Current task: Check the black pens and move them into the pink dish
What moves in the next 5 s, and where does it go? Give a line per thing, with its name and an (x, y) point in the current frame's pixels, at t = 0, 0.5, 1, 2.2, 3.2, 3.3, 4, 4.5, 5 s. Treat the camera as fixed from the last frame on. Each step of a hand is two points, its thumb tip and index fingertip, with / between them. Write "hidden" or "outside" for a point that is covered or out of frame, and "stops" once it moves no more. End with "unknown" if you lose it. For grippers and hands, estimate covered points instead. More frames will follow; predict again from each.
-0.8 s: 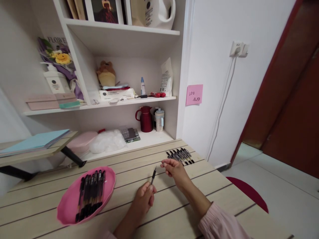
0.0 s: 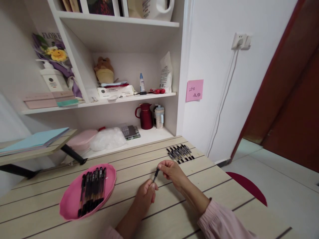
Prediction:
black gel pen: (155, 178) (154, 179) (155, 179) (154, 179) (150, 175) (150, 175) (149, 174) (153, 177) (156, 178)
left hand: (157, 184)/(157, 191) (157, 185)/(157, 192) (157, 185)/(157, 192) (157, 185)/(157, 191) (153, 180)/(154, 188) (152, 179)/(153, 187) (151, 178)/(152, 186) (156, 182)/(156, 190) (158, 185)/(158, 192)
right hand: (157, 165)/(160, 169) (157, 168)/(159, 170) (158, 168)/(160, 170) (157, 169)/(158, 169) (169, 158)/(167, 159) (172, 156)/(171, 157) (169, 161)/(167, 160) (164, 159)/(165, 157) (164, 159)/(165, 158)

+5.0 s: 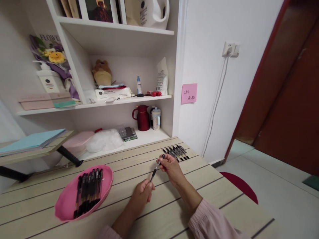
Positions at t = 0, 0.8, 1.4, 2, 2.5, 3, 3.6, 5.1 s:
black gel pen: (152, 177) (151, 178) (102, 175) (101, 176) (101, 176) hidden hidden hidden
black gel pen: hidden hidden hidden hidden hidden (133, 183) (144, 178) (147, 181)
clear and black pen cap: (160, 161) (154, 170) (103, 165) hidden hidden hidden hidden hidden
left hand: (154, 184)/(154, 191) (152, 183)/(153, 188) (104, 180)/(103, 186) (111, 174)/(109, 177) (148, 186)/(150, 185) (133, 177)/(134, 179) (145, 180)/(147, 186) (149, 184)/(151, 186)
right hand: (160, 159)/(161, 158) (151, 169)/(155, 171) (154, 166)/(152, 172) (164, 165)/(166, 168) (171, 164)/(172, 165) (162, 165)/(163, 167) (174, 161)/(173, 161) (150, 171)/(150, 170)

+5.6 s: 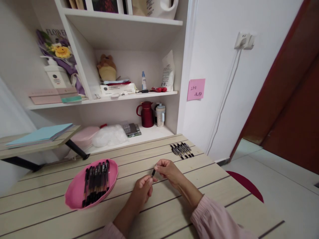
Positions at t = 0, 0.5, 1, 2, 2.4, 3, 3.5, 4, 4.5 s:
clear and black pen cap: hidden hidden hidden hidden hidden hidden (158, 161) (160, 159) (154, 168)
right hand: (155, 168)/(157, 168) (155, 168)/(156, 167) (155, 168)/(155, 167) (155, 168)/(156, 168) (158, 163)/(157, 163) (175, 152)/(174, 152) (160, 165)/(160, 165) (160, 158)/(159, 156) (153, 168)/(155, 171)

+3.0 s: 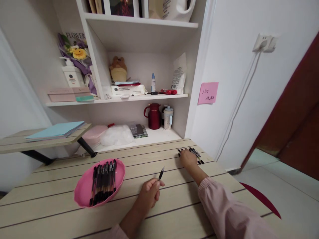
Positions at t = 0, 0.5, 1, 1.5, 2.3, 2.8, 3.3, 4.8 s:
black gel pen: (160, 178) (159, 178) (161, 179) (161, 180) (137, 169) (111, 174) hidden hidden
clear and black pen cap: hidden (166, 165) (170, 163) (163, 172) (139, 156) hidden hidden hidden
left hand: (161, 181)/(164, 185) (162, 182)/(164, 184) (163, 183)/(165, 185) (162, 183)/(165, 187) (136, 171)/(137, 170) (109, 174)/(107, 174) (157, 182)/(157, 181) (158, 178)/(160, 177)
right hand: (184, 157)/(182, 156) (168, 169)/(168, 169) (170, 162)/(169, 160) (162, 172)/(164, 175) (162, 173)/(163, 179) (162, 172)/(164, 178) (191, 163)/(192, 163) (188, 164)/(186, 163)

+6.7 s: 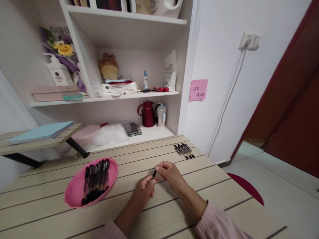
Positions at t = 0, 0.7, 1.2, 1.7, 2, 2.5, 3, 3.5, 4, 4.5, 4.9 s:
clear and black pen cap: hidden hidden hidden hidden hidden hidden (168, 154) (162, 160) (163, 159) (157, 168) (156, 168)
right hand: (156, 168)/(156, 169) (157, 168)/(157, 168) (157, 168)/(158, 169) (158, 168)/(156, 167) (157, 168)/(159, 170) (176, 151)/(177, 152) (173, 158)/(172, 156) (161, 162)/(162, 159) (163, 157)/(162, 159) (154, 168)/(155, 170) (154, 168)/(154, 171)

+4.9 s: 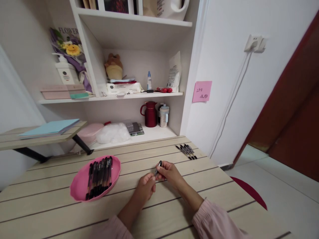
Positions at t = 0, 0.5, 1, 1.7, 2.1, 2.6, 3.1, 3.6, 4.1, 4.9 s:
black gel pen: (156, 174) (116, 156) (106, 171) hidden hidden hidden hidden hidden hidden hidden
black gel pen: hidden hidden hidden hidden (153, 162) (146, 170) (148, 170) (149, 170) (156, 172) (159, 174)
clear and black pen cap: (159, 167) (119, 146) hidden hidden hidden hidden hidden hidden hidden hidden
left hand: (157, 177)/(156, 181) (118, 162)/(119, 161) (105, 164)/(104, 164) (156, 188)/(159, 189) (153, 171)/(152, 169) (149, 170)/(150, 175) (151, 171)/(153, 177) (152, 172)/(154, 178) (159, 176)/(159, 183) (162, 177)/(162, 186)
right hand: (157, 167)/(157, 170) (158, 166)/(157, 171) (157, 167)/(158, 172) (190, 157)/(189, 157) (164, 173)/(165, 177) (190, 154)/(190, 154) (189, 154)/(188, 154) (189, 154)/(187, 154) (165, 164)/(165, 163) (162, 162)/(162, 163)

